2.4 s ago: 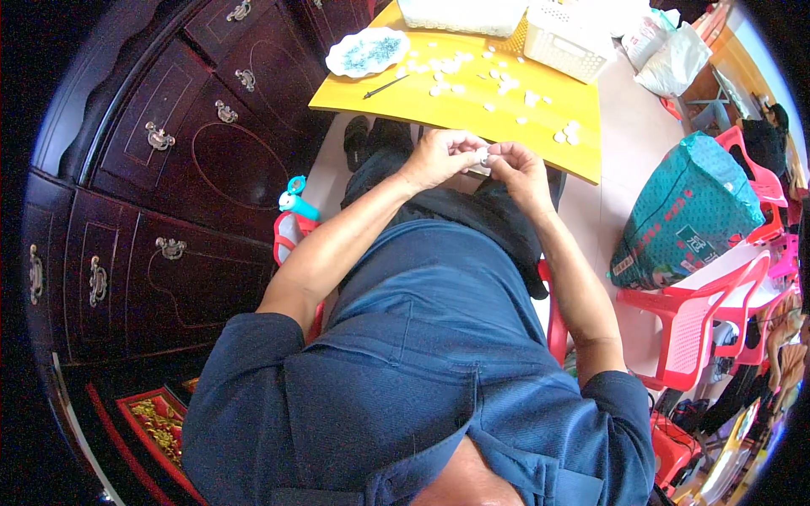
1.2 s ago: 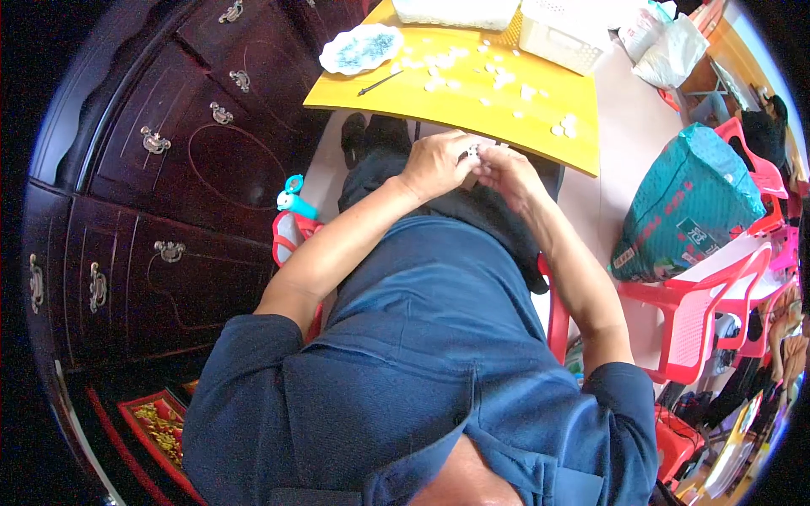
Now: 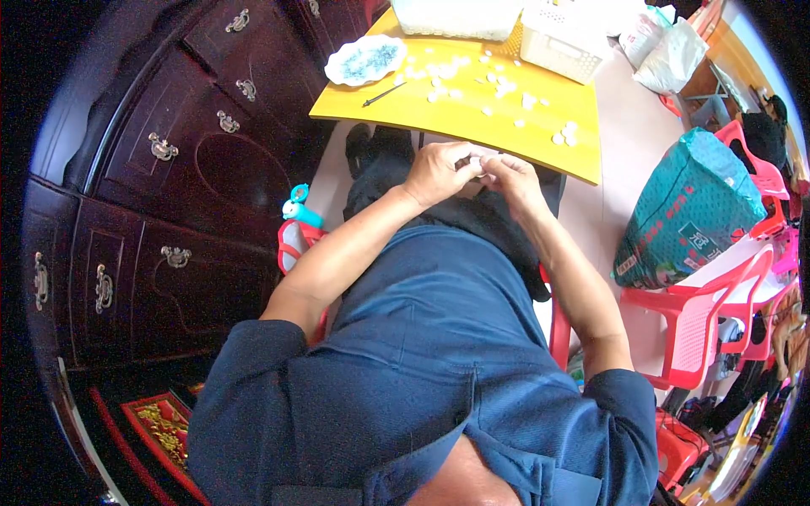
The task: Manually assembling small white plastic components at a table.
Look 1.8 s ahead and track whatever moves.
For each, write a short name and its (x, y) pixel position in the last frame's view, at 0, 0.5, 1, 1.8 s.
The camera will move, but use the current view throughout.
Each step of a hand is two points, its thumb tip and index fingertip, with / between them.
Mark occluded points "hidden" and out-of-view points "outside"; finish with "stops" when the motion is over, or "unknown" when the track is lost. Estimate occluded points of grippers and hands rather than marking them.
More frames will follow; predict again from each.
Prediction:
small round white plastic housing: (477, 161) (543, 140) (559, 138) hidden
left hand: (484, 164)/(483, 156) (496, 107)/(496, 100) (495, 99)/(498, 96) (447, 134)/(447, 133)
right hand: (485, 159)/(479, 167) (544, 137)/(546, 139) (563, 137)/(568, 142) (518, 118)/(520, 118)

